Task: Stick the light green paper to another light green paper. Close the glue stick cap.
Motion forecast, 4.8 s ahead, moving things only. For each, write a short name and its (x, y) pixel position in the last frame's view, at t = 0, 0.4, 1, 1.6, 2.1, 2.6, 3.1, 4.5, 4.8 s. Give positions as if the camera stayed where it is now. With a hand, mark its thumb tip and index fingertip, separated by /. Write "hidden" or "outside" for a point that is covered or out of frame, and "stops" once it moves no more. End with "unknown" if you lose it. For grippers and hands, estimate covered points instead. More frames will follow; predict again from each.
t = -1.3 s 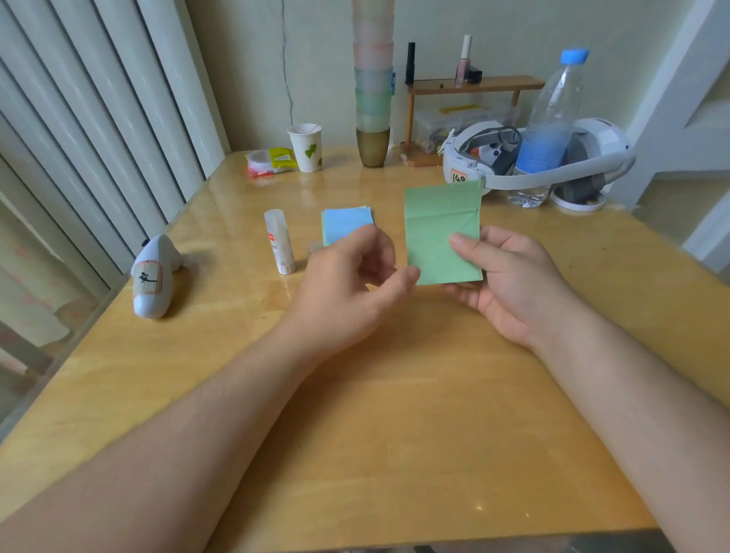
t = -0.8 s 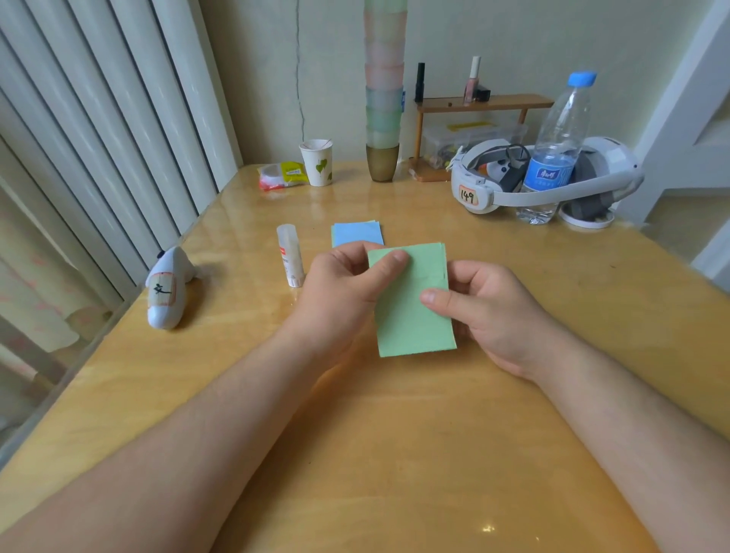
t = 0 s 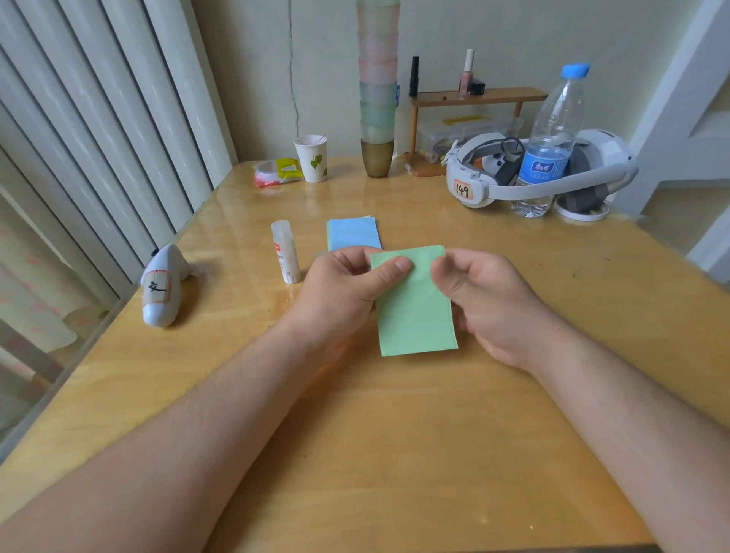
light green glued paper sheets: hidden (416, 274) (403, 243) (322, 165) (327, 182) (338, 199) stops
white translucent glue stick: (285, 252) (285, 252) (285, 252) (285, 252) (285, 252) (285, 252) (285, 252) (352, 227) (358, 227)
left hand: (406, 265)/(402, 272) (423, 278)/(431, 271) (389, 279)/(407, 265) (341, 237)/(338, 216) (359, 256)/(371, 244) (273, 243)/(288, 199) (300, 260)/(258, 227) (348, 207)/(367, 213) (358, 209)/(368, 215)
right hand: (435, 261)/(408, 270) (434, 240)/(422, 274) (425, 269)/(416, 269) (367, 214)/(374, 215) (372, 240)/(381, 240) (384, 237)/(372, 230) (388, 263)/(377, 267) (372, 218)/(356, 238) (368, 236)/(388, 243)

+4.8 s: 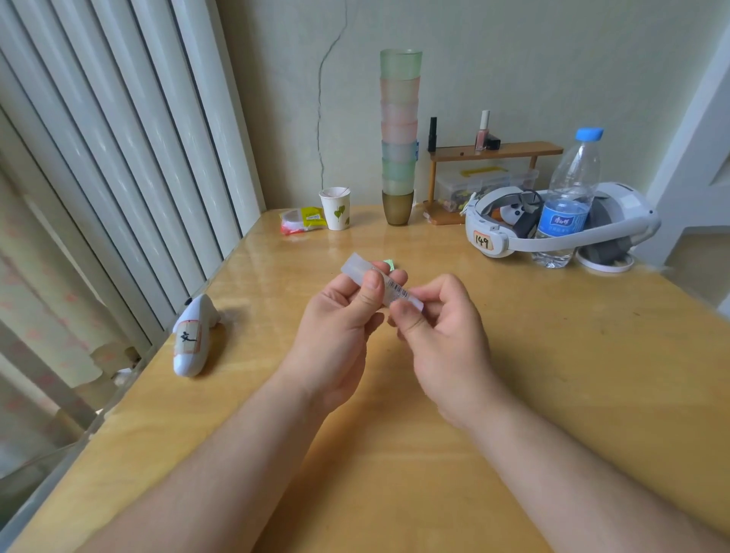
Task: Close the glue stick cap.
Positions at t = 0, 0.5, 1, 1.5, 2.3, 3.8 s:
white translucent glue stick: (382, 285) (376, 285) (402, 277) (394, 292) (383, 298) (404, 316)
clear glue stick cap: (343, 314) (343, 314) (343, 314) (339, 318) (345, 275) (404, 294)
left hand: (384, 272)/(392, 274) (374, 270)/(386, 275) (328, 269)/(331, 249) (348, 324)/(347, 317) (339, 273)/(342, 272) (409, 328)/(403, 314)
right hand: (392, 296)/(412, 303) (387, 311)/(410, 305) (409, 301)/(418, 292) (403, 314)/(411, 303) (392, 322)/(404, 311) (401, 336)/(404, 331)

